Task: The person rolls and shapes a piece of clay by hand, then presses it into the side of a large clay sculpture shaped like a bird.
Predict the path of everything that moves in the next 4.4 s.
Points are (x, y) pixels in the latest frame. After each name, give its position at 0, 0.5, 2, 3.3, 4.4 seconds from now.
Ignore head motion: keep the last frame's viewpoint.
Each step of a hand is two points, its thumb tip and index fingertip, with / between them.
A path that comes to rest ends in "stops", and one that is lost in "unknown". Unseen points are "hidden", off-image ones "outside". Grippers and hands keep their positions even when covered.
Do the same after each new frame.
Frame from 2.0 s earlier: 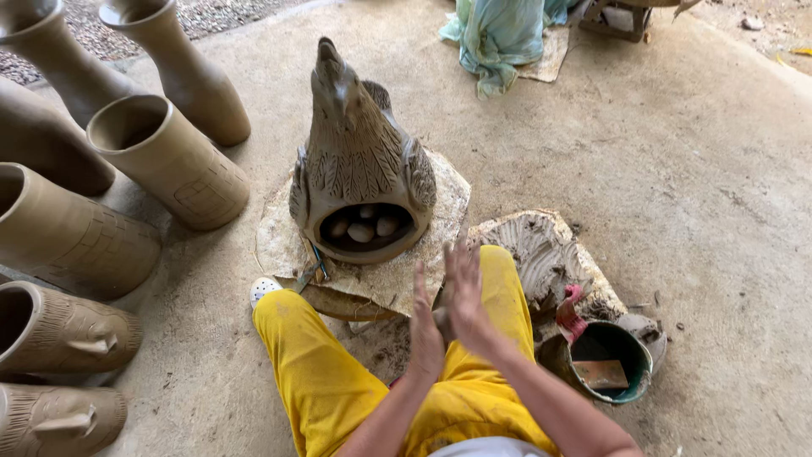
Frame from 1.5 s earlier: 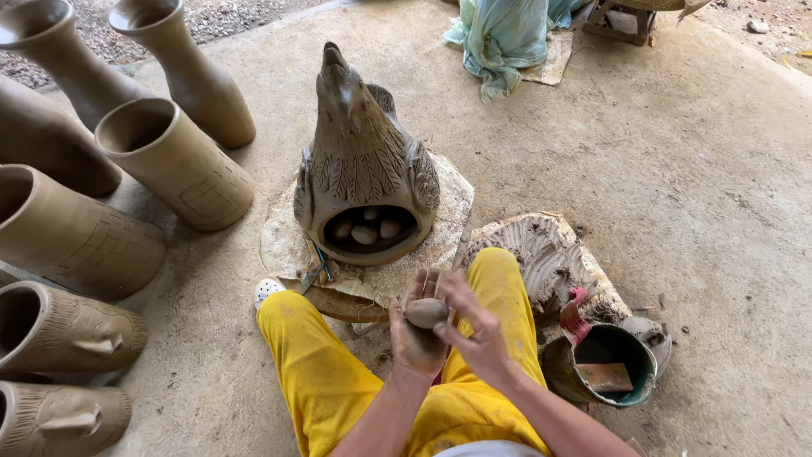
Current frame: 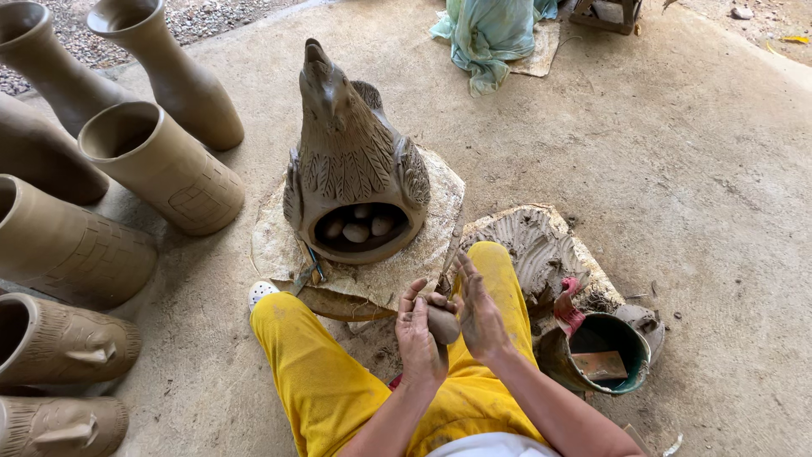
left hand: (419, 296)/(424, 277) (409, 308)/(431, 275) (405, 300)/(422, 263) (435, 310)/(408, 263) (419, 304)/(445, 276)
right hand: (480, 278)/(463, 256) (465, 319)/(468, 261) (465, 306)/(454, 261) (486, 290)/(443, 267) (445, 296)/(452, 246)

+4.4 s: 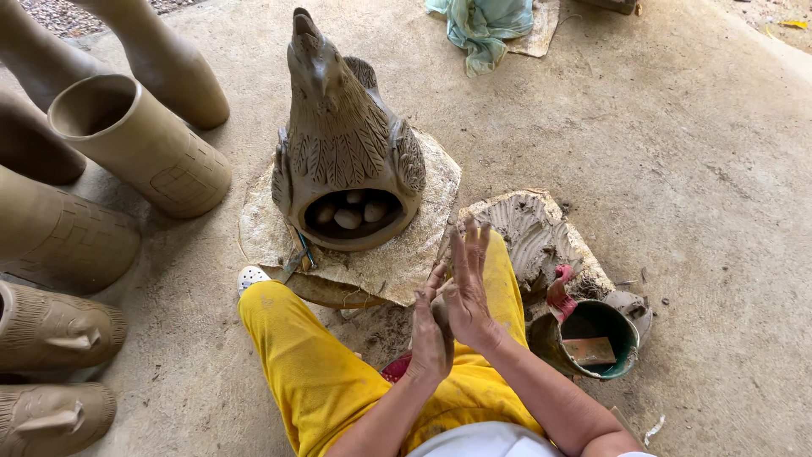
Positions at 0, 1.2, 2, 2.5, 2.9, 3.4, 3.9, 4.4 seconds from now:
egg-shaped clay piece: (441, 315) (425, 322) (382, 286) hidden hidden hidden hidden hidden
left hand: (414, 293)/(440, 263) (375, 289)/(392, 261) (404, 292)/(374, 263) (375, 199)/(357, 173) (374, 199)/(361, 173) (382, 213)/(363, 191) (385, 246)/(370, 222) (435, 300)/(447, 290)
right hand: (441, 285)/(449, 234) (439, 320)/(421, 283) (505, 261)/(504, 236) (566, 293)/(573, 276) (535, 257)/(537, 245) (490, 266)/(498, 246) (512, 267)/(515, 264) (451, 345)/(460, 324)

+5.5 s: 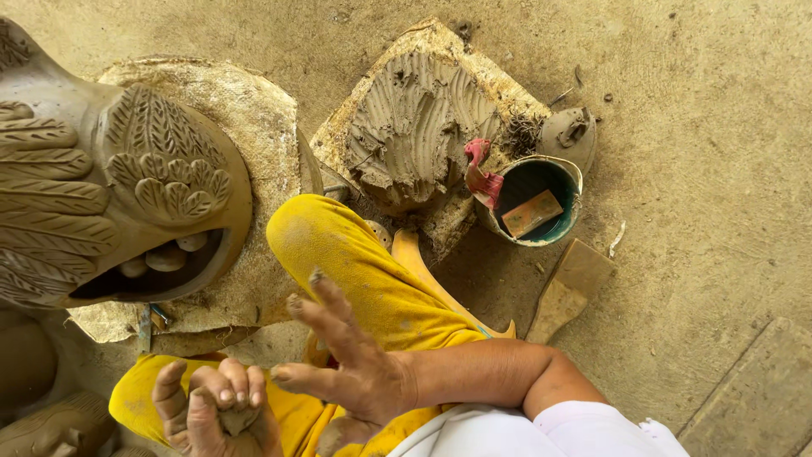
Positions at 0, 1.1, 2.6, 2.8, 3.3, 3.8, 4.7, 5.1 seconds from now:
egg-shaped clay piece: (237, 414) outside outside (276, 368) (294, 324) (295, 300) (277, 334) (254, 418)
left hand: (206, 404)/(192, 378) outside outside/(231, 448) (233, 386)/(252, 321) (261, 322)/(278, 302) (266, 305)/(286, 280) (245, 318)/(246, 303) (174, 456)/(133, 378)
right hand: (330, 453)/(280, 372) outside/(272, 440) outside/(286, 430) (266, 393)/(223, 391) (439, 173)/(426, 152) (414, 164)/(410, 154) (308, 357)/(289, 344) (302, 427)/(255, 374)

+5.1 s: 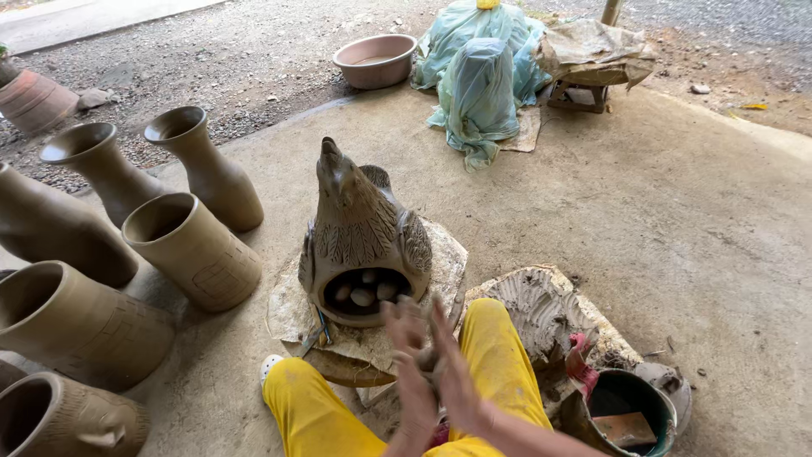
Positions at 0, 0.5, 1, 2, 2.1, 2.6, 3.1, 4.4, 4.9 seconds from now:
egg-shaped clay piece: (426, 358) (424, 373) (453, 354) (456, 374) (469, 367) (432, 379) (440, 379) (454, 366) (442, 370)
left hand: (384, 347)/(380, 304) (389, 365)/(388, 304) (423, 376)/(418, 309) (415, 343)/(434, 352) (437, 361)/(442, 336) (396, 360)/(393, 303) (389, 362)/(387, 297) (420, 402)/(404, 331) (406, 371)/(412, 322)
right hand: (450, 380)/(444, 329) (460, 392)/(444, 328) (482, 324)/(469, 279) (476, 370)/(481, 313) (475, 367)/(484, 311) (476, 396)/(457, 322) (476, 377)/(459, 315) (484, 332)/(459, 291) (413, 355)/(427, 300)

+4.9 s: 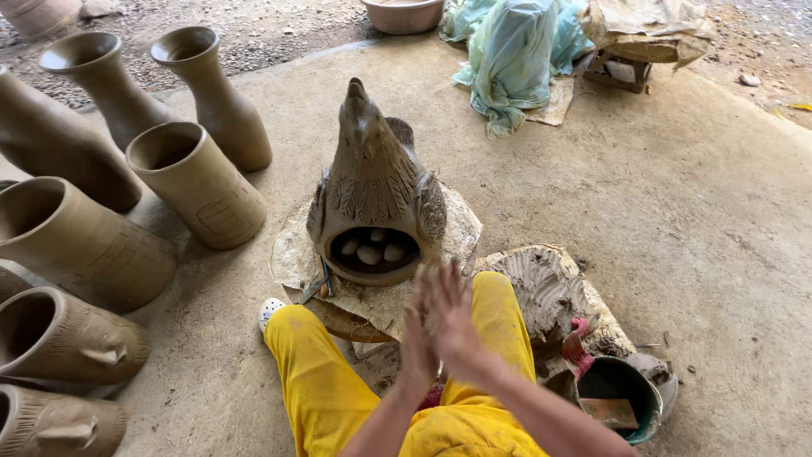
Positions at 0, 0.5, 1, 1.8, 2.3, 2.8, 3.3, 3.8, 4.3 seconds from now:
egg-shaped clay piece: (450, 330) (438, 332) (444, 325) (422, 327) (416, 328) (426, 333) (449, 334) (449, 337) (443, 324)
left hand: (414, 328)/(422, 280) (391, 300)/(433, 275) (423, 334)/(425, 280) (380, 274)/(373, 230) (380, 296)/(400, 262) (367, 297)/(412, 264) (414, 319)/(426, 279) (417, 315)/(428, 287) (389, 300)/(432, 271)
right hand: (421, 313)/(440, 260) (451, 331)/(448, 277) (467, 315)/(470, 262) (441, 358)/(454, 301) (444, 328)/(441, 278) (434, 353)/(430, 320) (441, 289)/(449, 248) (433, 288)/(436, 248) (446, 347)/(450, 306)

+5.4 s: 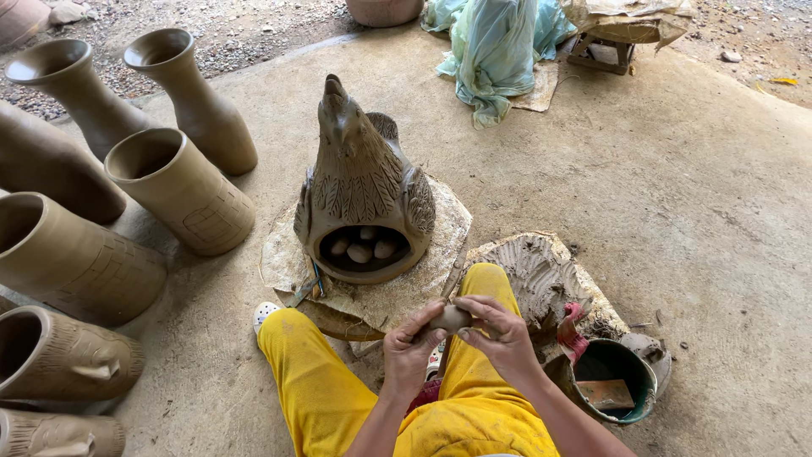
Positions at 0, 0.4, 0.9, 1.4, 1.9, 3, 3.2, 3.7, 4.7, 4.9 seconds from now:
egg-shaped clay piece: (450, 319) (435, 303) (430, 303) (424, 312) (424, 312) (419, 349) (439, 334) (415, 340) (432, 326) (431, 324)
left hand: (443, 331)/(438, 303) (422, 314)/(422, 290) (425, 325)/(412, 290) (413, 326)/(402, 292) (410, 317)/(406, 298) (384, 318)/(392, 280) (415, 337)/(422, 289) (377, 323)/(418, 301) (416, 331)/(419, 310) (414, 332)/(406, 302)
right hand: (461, 335)/(461, 297) (445, 321)/(446, 279) (448, 305)/(438, 285) (444, 306)/(435, 298) (440, 318)/(437, 298) (424, 348)/(421, 298) (437, 298)/(439, 257) (438, 326)/(445, 286) (450, 331)/(444, 313) (442, 340)/(446, 315)

